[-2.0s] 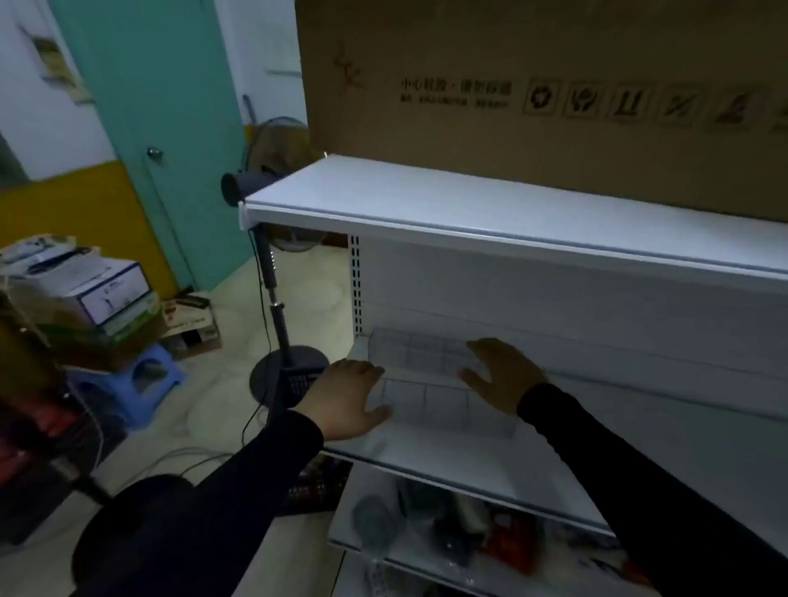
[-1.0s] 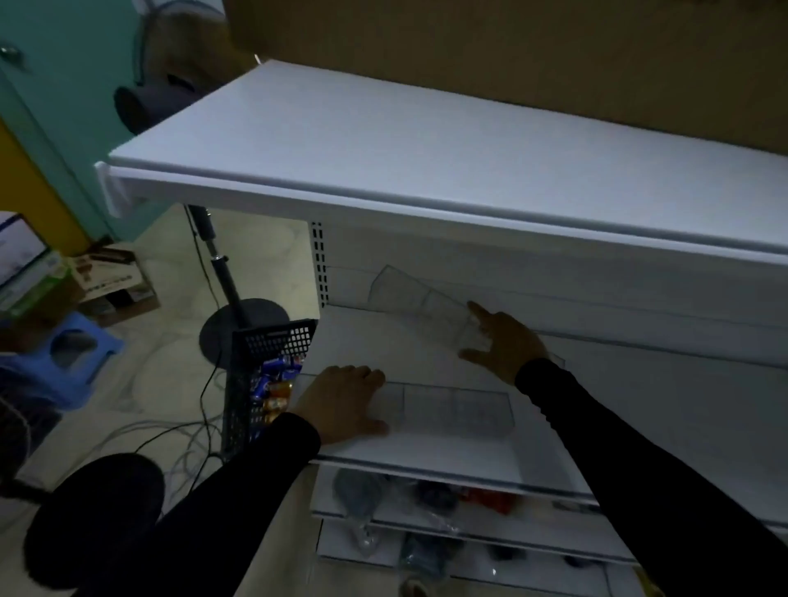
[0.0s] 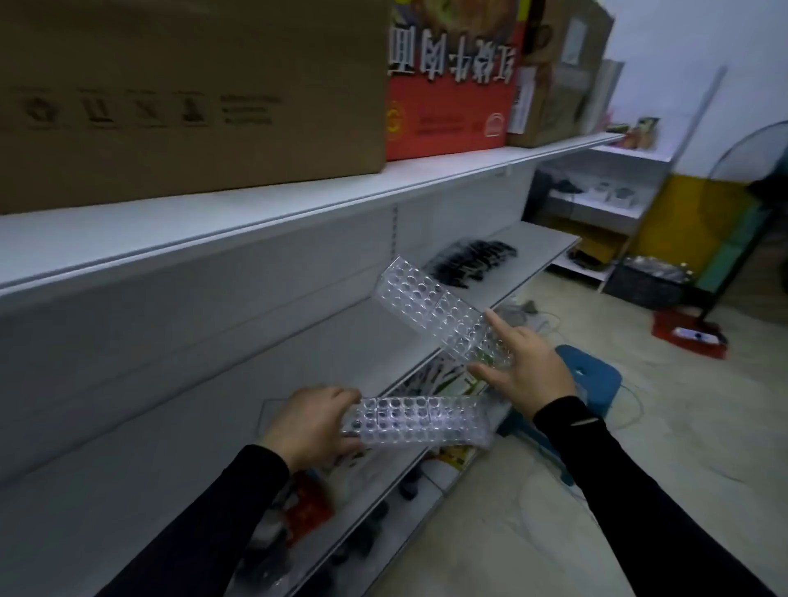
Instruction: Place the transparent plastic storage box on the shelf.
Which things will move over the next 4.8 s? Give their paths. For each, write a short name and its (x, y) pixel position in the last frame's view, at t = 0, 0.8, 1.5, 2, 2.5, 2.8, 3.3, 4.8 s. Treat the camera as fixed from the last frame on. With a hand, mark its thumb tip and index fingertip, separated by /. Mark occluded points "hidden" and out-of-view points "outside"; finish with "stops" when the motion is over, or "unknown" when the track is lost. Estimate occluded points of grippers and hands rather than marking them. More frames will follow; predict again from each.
clear plastic storage box: (382, 421) (574, 368) (688, 329) (714, 298) (721, 273) (716, 256) (656, 229) (558, 221)
clear plastic storage box: (465, 332) (695, 328) outside outside outside (768, 232) (670, 206) (522, 214)
left hand: (369, 442)/(361, 395) (576, 380)/(567, 349) (681, 330)/(679, 309) (711, 300)/(706, 285) (719, 276)/(714, 264) (713, 260)/(701, 250) (650, 238)/(635, 230) (556, 232)/(536, 229)
right hand: (470, 363)/(489, 305) (686, 351)/(714, 312) (786, 317)/outside outside (787, 262)/outside (764, 242)/(768, 224) (672, 213)/(666, 197) (538, 213)/(522, 202)

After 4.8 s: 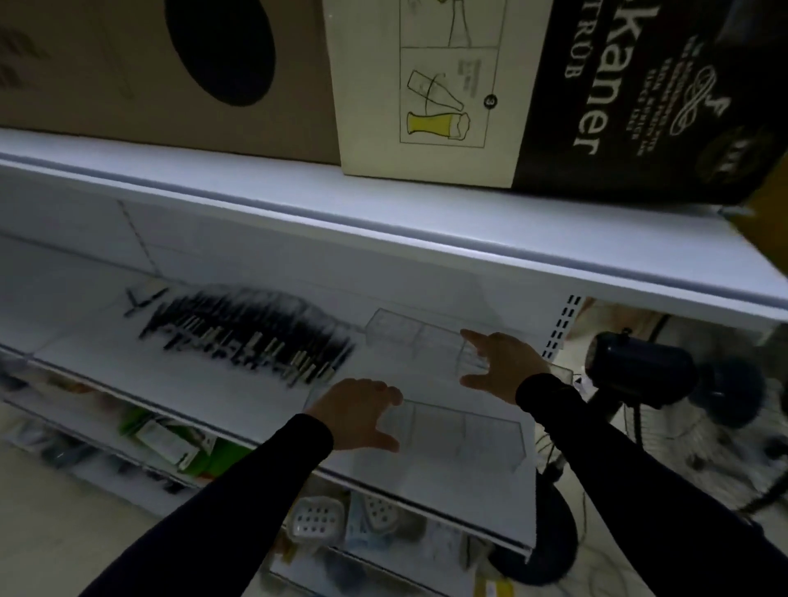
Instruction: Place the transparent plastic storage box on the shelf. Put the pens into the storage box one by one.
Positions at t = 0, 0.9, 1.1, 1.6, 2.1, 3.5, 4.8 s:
clear plastic storage box: (419, 427) (422, 415) (433, 399) (438, 392) (447, 375) (466, 379) (466, 379)
pile of black pens: (252, 332) (252, 332) (252, 332) (252, 332) (252, 332) (227, 327) (250, 330)
left hand: (405, 444)/(399, 396) (416, 421)/(421, 371) (422, 407)/(426, 356) (382, 378)/(351, 352) (394, 355)/(362, 324) (191, 323)/(177, 335) (202, 311)/(205, 302)
right hand: (457, 375)/(462, 325) (451, 365)/(458, 335) (485, 353)/(504, 342) (513, 380)/(534, 400) (501, 372)/(538, 388) (268, 342)/(295, 319) (235, 330)/(283, 308)

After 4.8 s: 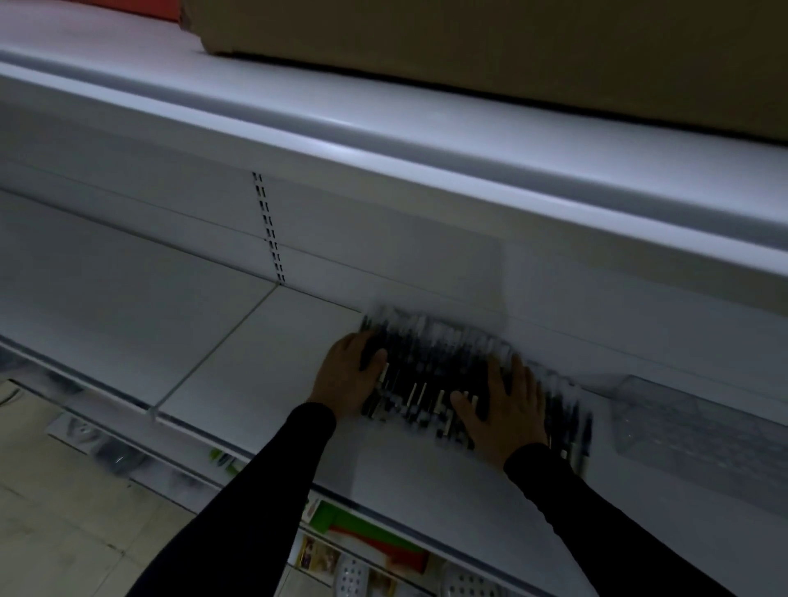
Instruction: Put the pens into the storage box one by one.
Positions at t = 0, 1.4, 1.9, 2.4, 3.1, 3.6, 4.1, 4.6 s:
pile of black pens: (449, 382) (509, 395) (515, 398) (504, 400) (492, 399) (498, 400) (498, 401) (507, 405)
handful of black pens: hidden hidden hidden (442, 386) (411, 378) (403, 371) (403, 371) (409, 360)
left hand: (385, 351)/(372, 332) (493, 394)/(449, 329) (498, 382)/(442, 343) (478, 379)/(439, 369) (435, 376)/(417, 364) (429, 377)/(402, 364) (418, 379)/(401, 367) (426, 363)/(416, 360)
right hand: (455, 394)/(492, 353) (516, 397)/(569, 371) (528, 404)/(577, 386) (532, 411)/(578, 392) (536, 414)/(576, 391) (540, 416)/(576, 389) (540, 419)/(575, 393) (557, 413)/(583, 378)

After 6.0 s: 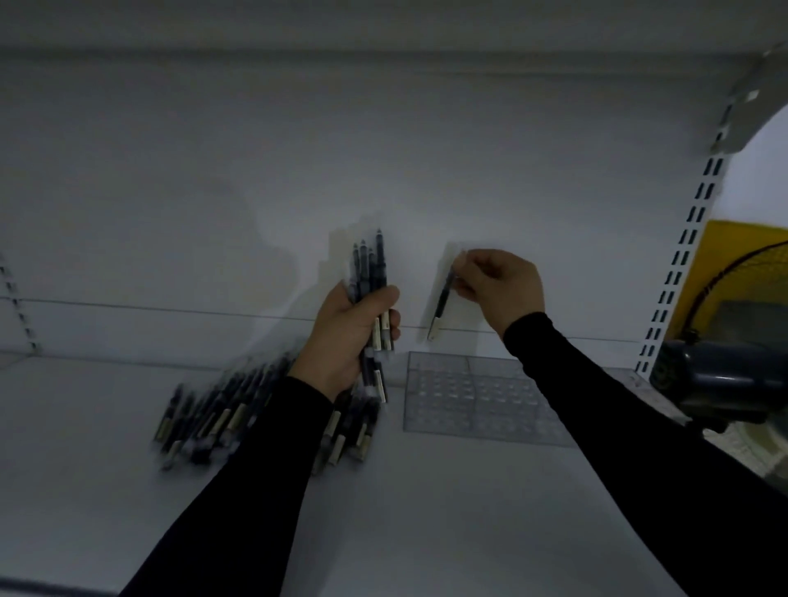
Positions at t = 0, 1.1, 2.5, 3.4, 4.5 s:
handful of black pens: (371, 302) (381, 312) (370, 317) (407, 334) (380, 316)
black pen with clear cap: (443, 299) (423, 334) stops
black pen with clear cap: hidden hidden (440, 322) (434, 345) (434, 345)
black pen with clear cap: hidden hidden hidden (426, 334) (454, 314)
left hand: (396, 291)/(388, 292) (411, 305)/(399, 313) (391, 311)/(387, 317) (433, 335)/(435, 344) (402, 321)/(401, 325)
right hand: (460, 259)/(456, 266) (441, 300)/(445, 323) (456, 277)/(455, 277) (438, 296)/(434, 318) (472, 274)/(468, 287)

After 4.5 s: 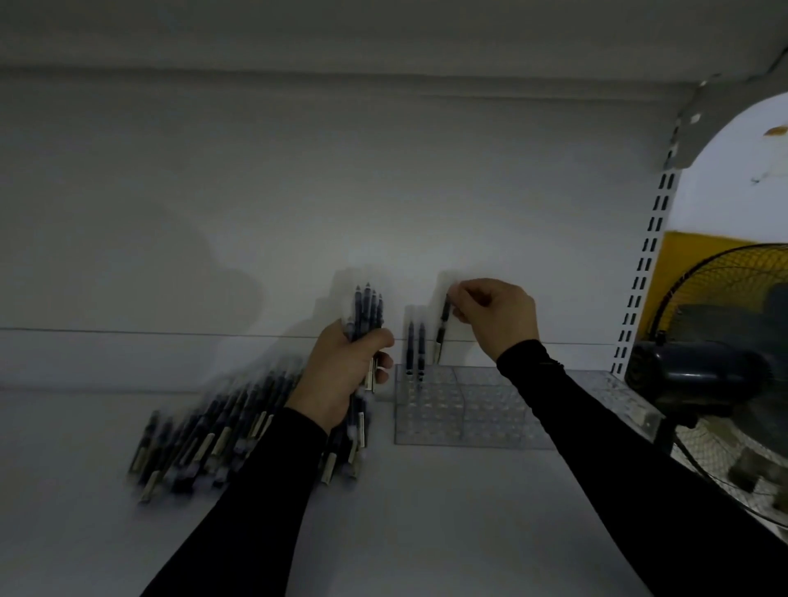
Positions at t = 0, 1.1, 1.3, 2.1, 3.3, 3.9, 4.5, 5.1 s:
handful of black pens: (367, 330) (398, 328) (401, 329) (382, 321) (399, 332) (391, 325) (390, 326) (401, 333)
black pen with clear cap: (443, 324) (446, 351) stops
black pen with clear cap: hidden (425, 324) (438, 328) (455, 327) (465, 352) stops
black pen with clear cap: hidden hidden hidden hidden (430, 322) (491, 317) (464, 349) (483, 354)
left hand: (389, 333)/(389, 337) (427, 341)/(429, 337) (428, 340)/(436, 331) (406, 334)/(394, 334) (433, 348)/(422, 332) (422, 338)/(409, 331) (419, 337)/(406, 329) (435, 349)/(423, 334)
right hand: (456, 285)/(452, 298) (426, 306)/(415, 314) (430, 308)/(424, 316) (463, 296)/(459, 303) (428, 303)/(422, 316) (509, 276)/(505, 278) (463, 321)/(463, 324) (452, 295)/(449, 314)

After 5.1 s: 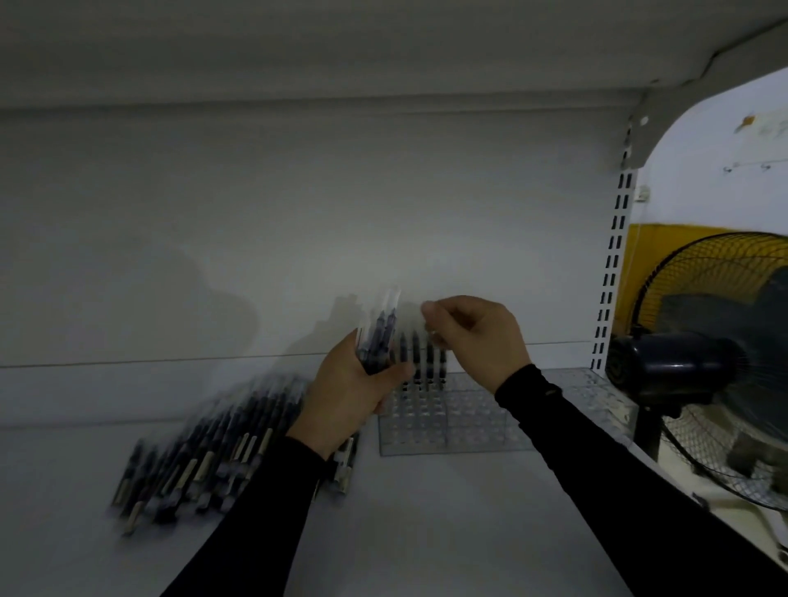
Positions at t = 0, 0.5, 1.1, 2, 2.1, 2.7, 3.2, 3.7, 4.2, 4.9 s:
handful of black pens: (377, 345) (391, 351) (376, 346) (379, 346) (380, 346) (395, 352) (382, 348) (382, 348) (384, 347) (396, 353)
black pen with clear cap: hidden (413, 342) (465, 331) (454, 358) (458, 360) (458, 360) (458, 360) (458, 360) (458, 360) hidden
black pen with clear cap: hidden hidden hidden hidden hidden (417, 341) (482, 329) (470, 330) (467, 355) hidden
left hand: (412, 359)/(398, 345) (427, 358)/(411, 338) (399, 342)/(387, 356) (403, 345)/(384, 360) (406, 348)/(388, 359) (425, 357)/(413, 357) (399, 352)/(391, 358) (400, 353)/(392, 360) (399, 355)/(394, 361) (420, 365)/(418, 368)
right hand: (424, 305)/(423, 323) (415, 314)/(412, 322) (480, 291)/(475, 294) (463, 324)/(466, 331) (462, 314)/(464, 326) (429, 312)/(427, 311) (499, 285)/(502, 276) (480, 288)/(480, 278) (471, 324)/(470, 313) (422, 345)/(419, 353)

